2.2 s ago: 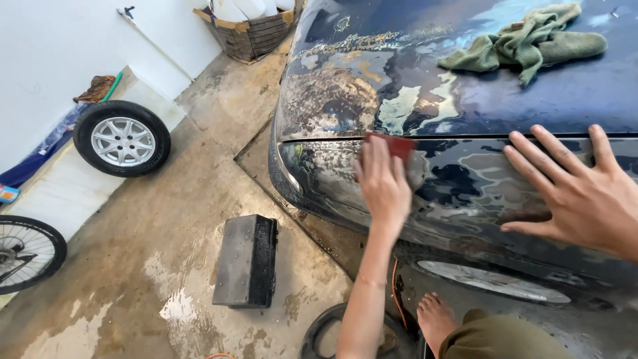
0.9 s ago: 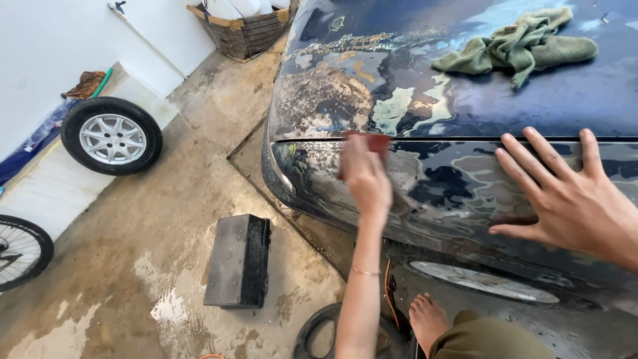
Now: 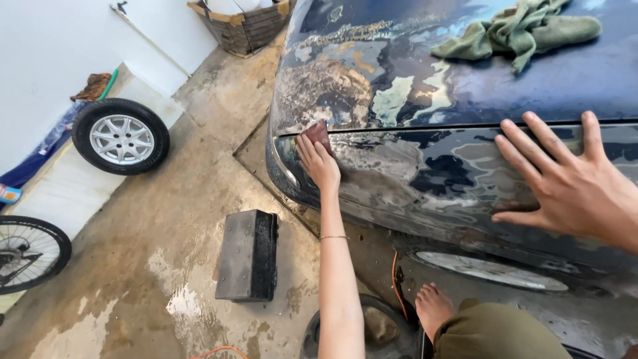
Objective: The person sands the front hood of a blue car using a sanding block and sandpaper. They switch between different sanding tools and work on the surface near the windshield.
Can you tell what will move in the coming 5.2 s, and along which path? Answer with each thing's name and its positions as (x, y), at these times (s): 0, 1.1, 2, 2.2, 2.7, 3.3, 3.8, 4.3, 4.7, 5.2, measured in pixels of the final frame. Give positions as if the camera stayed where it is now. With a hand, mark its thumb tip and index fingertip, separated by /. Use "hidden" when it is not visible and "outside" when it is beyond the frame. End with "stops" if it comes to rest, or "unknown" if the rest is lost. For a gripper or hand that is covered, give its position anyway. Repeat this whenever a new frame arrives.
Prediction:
red sandpaper sheet: (317, 140) (313, 134) (392, 147) (425, 156) (339, 135) (319, 140) (321, 144) (402, 157) (306, 130) (323, 140)
left hand: (320, 141)/(304, 133) (328, 132)/(322, 127) (400, 155)/(375, 133) (432, 172)/(415, 139) (350, 133)/(326, 128) (334, 140)/(312, 137) (336, 145)/(315, 141) (415, 176)/(393, 145) (319, 129)/(298, 131) (337, 142)/(328, 140)
right hand: (504, 227)/(498, 137) (499, 227)/(497, 137) (488, 215)/(467, 132) (485, 213)/(462, 133) (476, 208)/(445, 137) (432, 196)/(411, 131) (425, 194)/(403, 137) (428, 182)/(406, 130) (453, 189)/(440, 125) (447, 187)/(438, 126)

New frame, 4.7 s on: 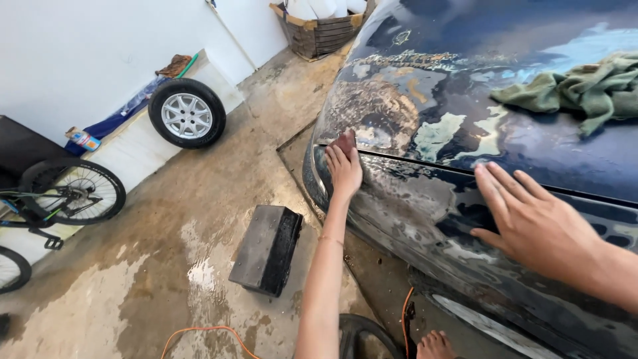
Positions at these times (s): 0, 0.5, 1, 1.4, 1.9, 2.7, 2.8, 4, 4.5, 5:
red sandpaper sheet: (342, 147) (355, 160) (419, 178) (410, 169) (367, 159) (441, 191) (388, 159) (453, 199) (405, 205) (376, 195)
left hand: (355, 148)/(335, 146) (368, 165)/(360, 160) (420, 190)/(413, 167) (411, 179)/(408, 160) (377, 168)/(360, 153) (441, 204)/(431, 172) (398, 164)/(382, 148) (477, 207)/(439, 175) (418, 204)/(385, 189) (387, 193)/(359, 188)
right hand: (475, 241)/(475, 172) (469, 237)/(472, 173) (467, 236)/(472, 172) (464, 232)/(472, 170) (464, 234)/(470, 171) (480, 241)/(479, 162) (481, 240)/(478, 161) (497, 256)/(489, 160) (493, 258)/(483, 163) (491, 259)/(480, 167)

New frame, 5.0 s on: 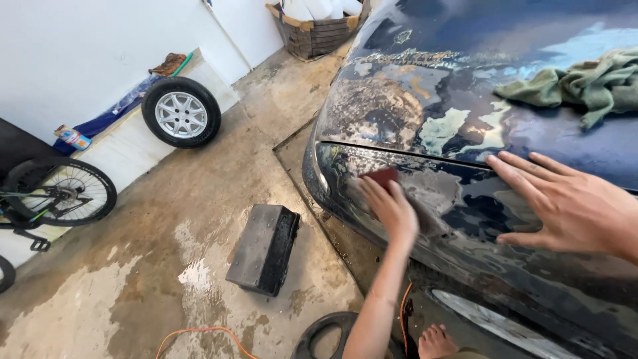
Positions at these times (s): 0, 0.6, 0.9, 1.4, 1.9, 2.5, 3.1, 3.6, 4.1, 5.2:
red sandpaper sheet: (380, 185) (404, 181) (387, 166) (413, 175) (442, 196) (450, 193) (452, 191) (394, 163) (370, 152) (353, 153)
left hand: (391, 183)/(363, 180) (416, 180)/(387, 164) (393, 170)/(385, 161) (414, 183)/(409, 160) (434, 197)/(434, 166) (441, 192)/(441, 160) (442, 190)/(446, 159) (391, 165)/(392, 154) (374, 153)/(357, 143) (357, 152)/(345, 141)
right hand: (495, 244)/(486, 154) (494, 245)/(482, 156) (494, 248)/(481, 157) (490, 248)/(480, 159) (490, 249)/(478, 162) stops

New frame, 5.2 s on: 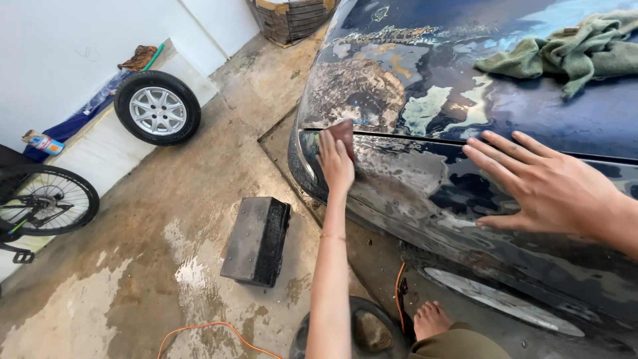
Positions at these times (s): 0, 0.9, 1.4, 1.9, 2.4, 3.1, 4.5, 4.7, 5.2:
red sandpaper sheet: (338, 141) (435, 180) (432, 178) (412, 153) (356, 143) (407, 160) (377, 145) (448, 176) (455, 178)
left hand: (342, 139)/(329, 128) (423, 178)/(409, 147) (425, 177)/(410, 147) (409, 160)/(409, 143) (360, 145)/(348, 139) (401, 174)/(405, 152) (384, 149)/(370, 131) (445, 180)/(439, 148) (453, 182)/(447, 149)

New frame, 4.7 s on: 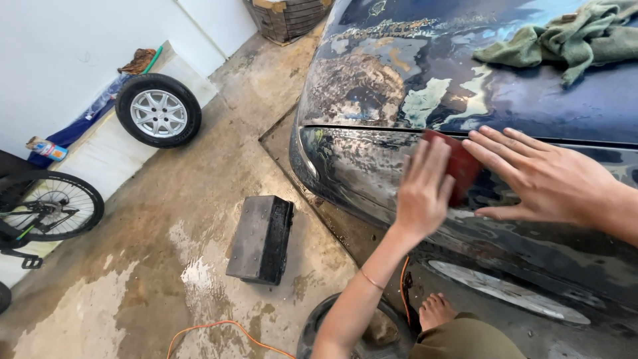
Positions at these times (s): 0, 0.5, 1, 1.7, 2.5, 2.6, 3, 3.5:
red sandpaper sheet: (447, 168) (453, 170) (450, 176) (441, 185) (428, 164) (385, 145) (390, 155) (363, 140)
left hand: (443, 171)/(437, 140) (451, 174)/(445, 141) (444, 183)/(435, 151) (466, 189)/(431, 159) (437, 166)/(440, 144) (389, 141)/(398, 136) (399, 149)/(374, 135) (372, 136)/(353, 123)

